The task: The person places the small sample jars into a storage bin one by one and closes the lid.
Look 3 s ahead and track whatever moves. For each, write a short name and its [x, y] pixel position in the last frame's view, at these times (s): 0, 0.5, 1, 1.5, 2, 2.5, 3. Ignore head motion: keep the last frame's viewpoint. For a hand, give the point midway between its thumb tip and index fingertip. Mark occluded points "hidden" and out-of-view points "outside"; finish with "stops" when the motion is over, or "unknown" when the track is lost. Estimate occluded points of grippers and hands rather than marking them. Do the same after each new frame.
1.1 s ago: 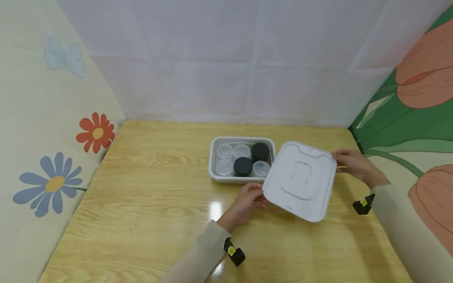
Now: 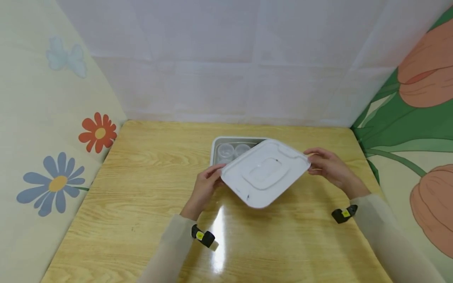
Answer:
white plastic bin lid: [266, 173] [257, 165] [253, 153] [246, 144] [244, 153] [243, 156] [244, 157]
left hand: [215, 168] [207, 164] [205, 164] [202, 165] [203, 171] stops
right hand: [298, 156] [295, 151] [288, 143] [274, 123] [267, 133] [265, 138] [265, 139]

